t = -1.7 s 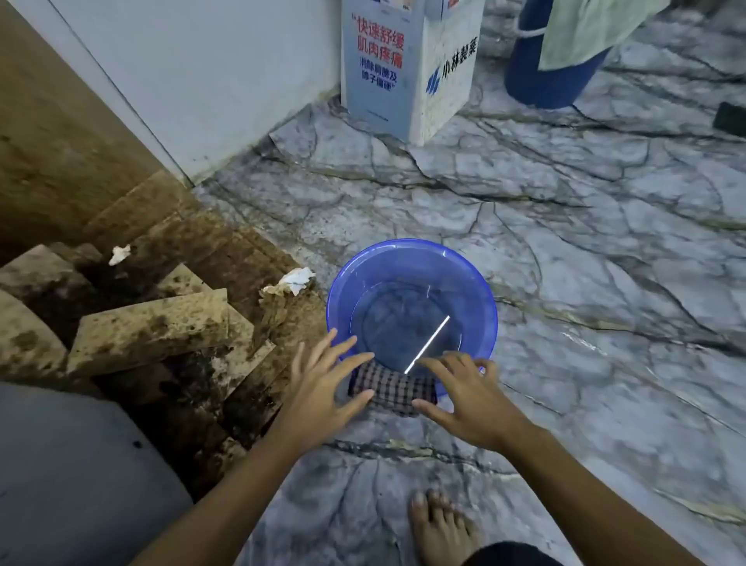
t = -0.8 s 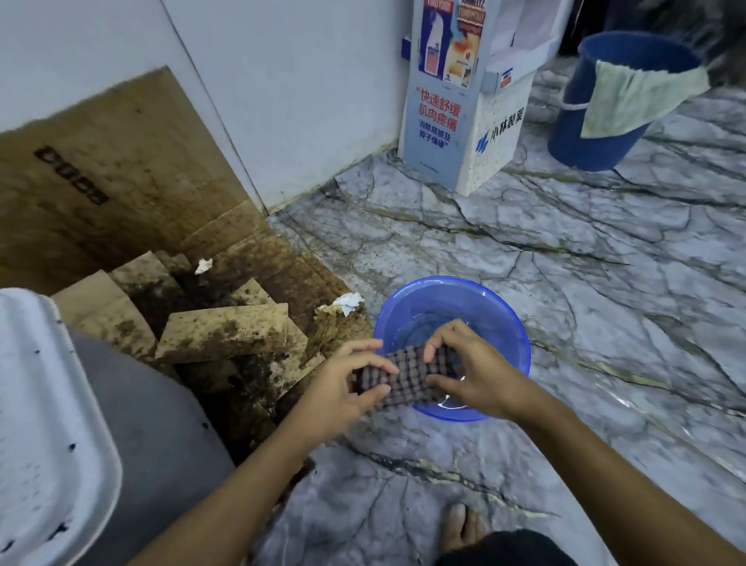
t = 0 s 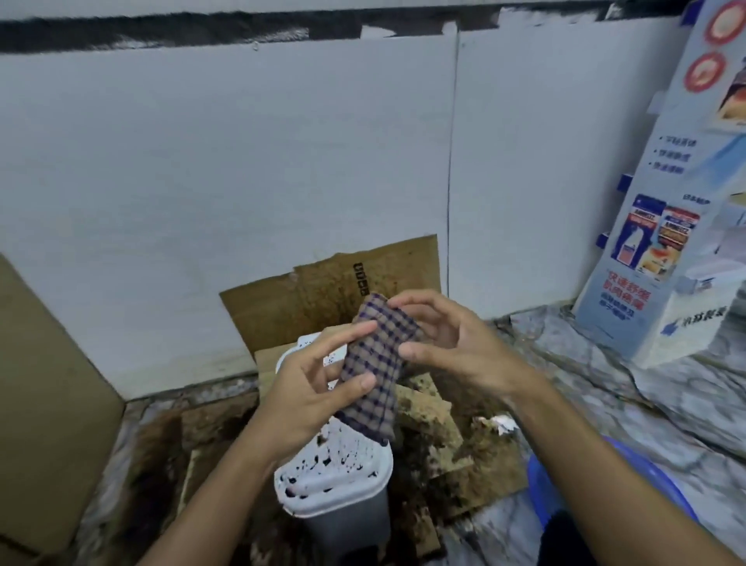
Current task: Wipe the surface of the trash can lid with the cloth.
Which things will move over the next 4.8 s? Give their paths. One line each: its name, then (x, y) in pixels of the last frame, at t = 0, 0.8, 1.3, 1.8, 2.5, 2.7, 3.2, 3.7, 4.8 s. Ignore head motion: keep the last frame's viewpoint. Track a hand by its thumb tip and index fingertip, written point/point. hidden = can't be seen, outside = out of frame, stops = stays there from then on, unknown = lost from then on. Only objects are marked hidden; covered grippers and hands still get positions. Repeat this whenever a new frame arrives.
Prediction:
checkered cloth: (373, 368) (348, 393) (356, 429) (344, 431) (335, 360) (337, 358) (355, 448) (337, 358) (323, 423)
left hand: (370, 379)/(376, 328) (343, 404)/(330, 362) (337, 431)/(331, 410) (306, 421)/(293, 396) (311, 425)/(299, 396) (311, 425)/(300, 396) (313, 432)/(299, 401) (310, 424)/(299, 396) (283, 416)/(277, 392)
right hand: (400, 348)/(391, 306) (348, 394)/(342, 362) (351, 438)/(348, 400) (337, 426)/(344, 388) (327, 359)/(336, 334) (328, 358)/(334, 334) (347, 451)/(354, 406) (329, 357)/(335, 333) (309, 425)/(316, 388)

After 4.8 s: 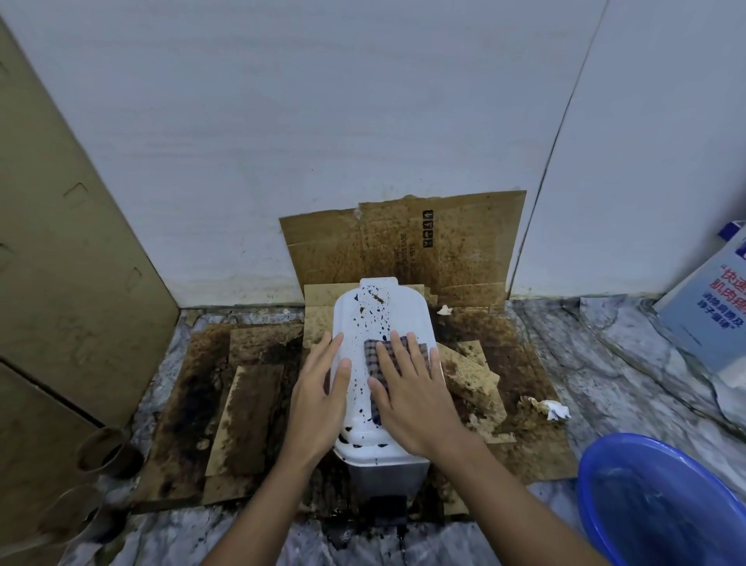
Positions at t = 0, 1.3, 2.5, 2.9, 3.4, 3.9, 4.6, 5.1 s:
checkered cloth: (387, 373) (373, 348) (379, 352) (389, 295) (376, 311) (372, 379) (378, 388) (354, 386)
left hand: (349, 358)/(343, 331) (382, 333)/(370, 305) (388, 338)/(378, 308) (396, 279)/(389, 267) (385, 300)/(378, 279) (383, 367)/(371, 336) (386, 369)/(372, 337) (319, 323)/(322, 301)
right hand: (374, 374)/(383, 335) (409, 355)/(420, 323) (412, 359)/(423, 325) (410, 355)/(419, 322) (409, 357)/(419, 324) (409, 362)/(421, 328) (412, 354)/(422, 324) (356, 358)/(358, 324)

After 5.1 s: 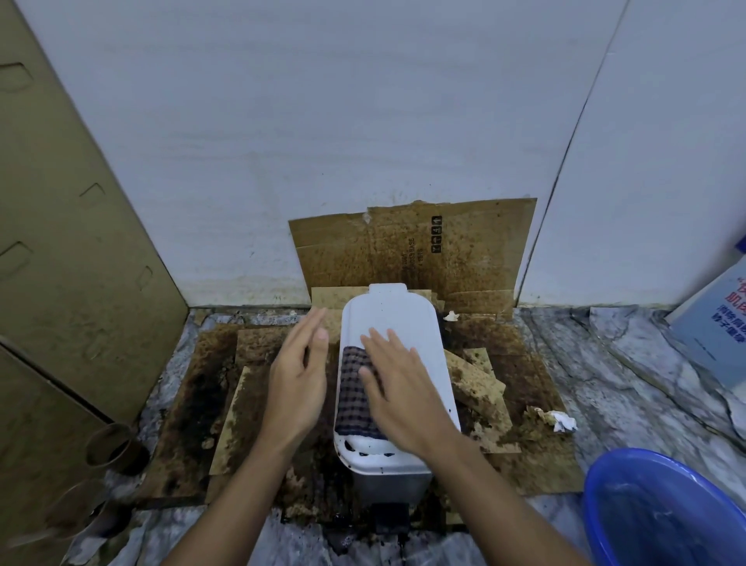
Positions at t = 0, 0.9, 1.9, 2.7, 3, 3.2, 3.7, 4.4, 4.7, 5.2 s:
checkered cloth: (359, 392) (423, 409) (394, 410) (366, 395) (371, 330) (368, 306) (371, 390) (361, 366) (362, 305) (363, 349)
gray trash can with white lid: (393, 391) (393, 391) (359, 387) (345, 386) stops
left hand: (325, 329)/(329, 307) (391, 372)/(370, 338) (364, 372)/(343, 337) (344, 385)/(336, 347) (348, 386)/(339, 347) (349, 385)/(339, 347) (347, 386)/(339, 349) (337, 386)/(330, 349) stops
right hand: (362, 364)/(364, 330) (423, 410)/(438, 364) (397, 405)/(406, 368) (367, 389)/(381, 355) (371, 324)/(383, 304) (366, 300)/(366, 289) (372, 386)/(387, 355) (362, 361)/(376, 332) (366, 300)/(370, 285) (364, 342)/(378, 318)

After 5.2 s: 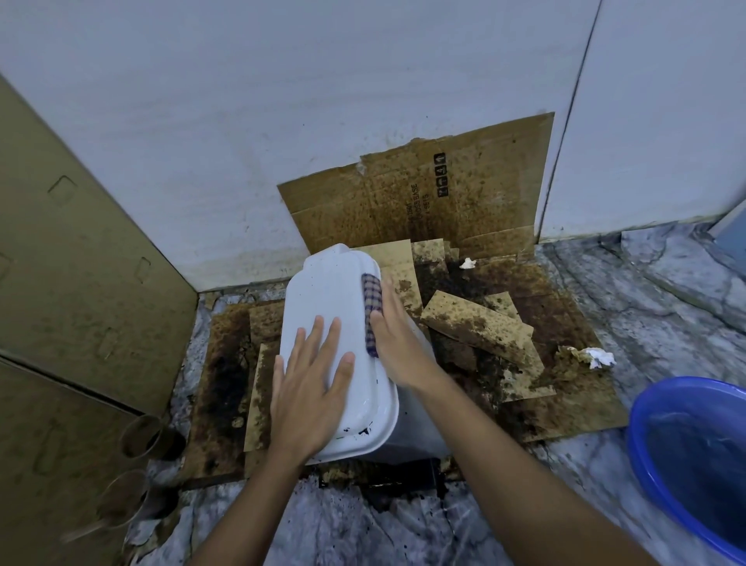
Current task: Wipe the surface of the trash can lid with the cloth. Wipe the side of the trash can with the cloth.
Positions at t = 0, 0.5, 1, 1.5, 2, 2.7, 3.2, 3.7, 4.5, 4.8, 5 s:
checkered cloth: (372, 313) (363, 366) (348, 371) (355, 387) (426, 404) (342, 385) (411, 398) (365, 388) (341, 309) (371, 329) (405, 343)
left hand: (347, 355)/(336, 316) (335, 353)/(322, 314) (333, 337)/(332, 304) (329, 344)/(326, 308) (320, 346)/(317, 309) stops
right hand: (372, 305)/(384, 277) (363, 364)/(377, 323) (355, 368)/(360, 332) (361, 382)/(364, 347) (430, 399)/(435, 378) (340, 386)/(347, 346) (415, 395)/(423, 373) (372, 387)/(378, 354) (344, 308)/(348, 280) (375, 326)/(378, 302) (408, 340)/(412, 324)

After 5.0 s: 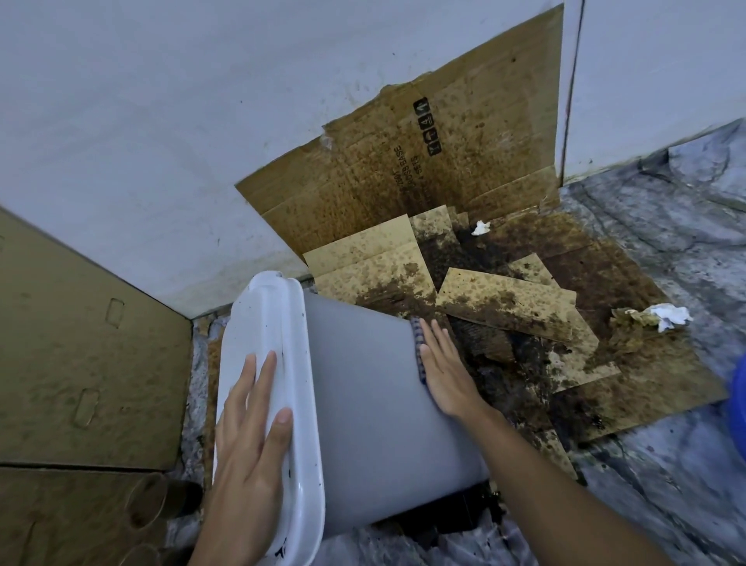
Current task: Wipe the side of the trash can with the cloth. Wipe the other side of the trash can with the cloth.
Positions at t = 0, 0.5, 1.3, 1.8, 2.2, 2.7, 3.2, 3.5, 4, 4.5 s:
checkered cloth: (420, 348) (360, 339) (422, 340) (356, 335) (346, 361) (368, 373) (352, 376) (373, 383) (440, 385) (446, 377)
gray trash can with white lid: (342, 414) (346, 416) (345, 414) (341, 414) (339, 420) (332, 422) (342, 421) (362, 406) (417, 400) (417, 400)
left hand: (287, 415)/(276, 353) (302, 408)/(289, 345) (296, 408)/(285, 348) (301, 406)/(288, 344) (298, 406)/(285, 344) (306, 391)/(293, 335) (307, 389)/(296, 340) (340, 391)/(327, 337) (381, 386)/(385, 339) (367, 395)/(358, 348)
right hand: (423, 344)/(424, 321) (367, 333)/(366, 298) (424, 333)/(422, 315) (364, 330)/(361, 296) (350, 359)/(346, 316) (366, 344)/(349, 305) (337, 338)/(298, 295) (358, 351)/(314, 302) (434, 351)/(378, 303) (446, 376)/(401, 322)

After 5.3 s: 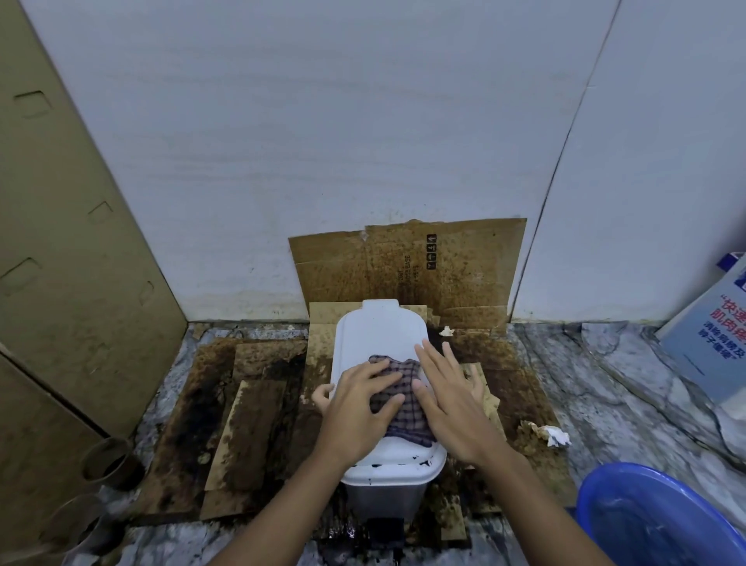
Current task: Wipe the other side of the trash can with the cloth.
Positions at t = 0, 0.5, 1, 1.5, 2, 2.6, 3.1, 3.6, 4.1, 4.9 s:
checkered cloth: (400, 400) (345, 411) (361, 416) (390, 431) (400, 367) (404, 366) (415, 393) (412, 328) (418, 423) (448, 432)
gray trash can with white lid: (385, 407) (385, 407) (396, 405) (419, 402) (427, 401) (434, 400) (442, 402) (442, 402) (439, 400) (448, 405)
left hand: (403, 393)/(401, 370) (334, 405)/(343, 370) (360, 399)/(351, 369) (388, 417)/(373, 382) (398, 354)/(386, 329) (405, 354)/(393, 327) (415, 379)/(404, 349) (408, 319)/(402, 299) (416, 409)/(404, 373) (445, 418)/(431, 384)
right hand: (415, 378)/(416, 342) (397, 376)/(401, 346) (402, 387)/(418, 353) (432, 383)/(448, 352) (446, 385)/(461, 353) (450, 384)/(466, 354) (462, 390)/(475, 359) (460, 389)/(475, 359) (460, 387)/(474, 358) (458, 375)/(458, 348)

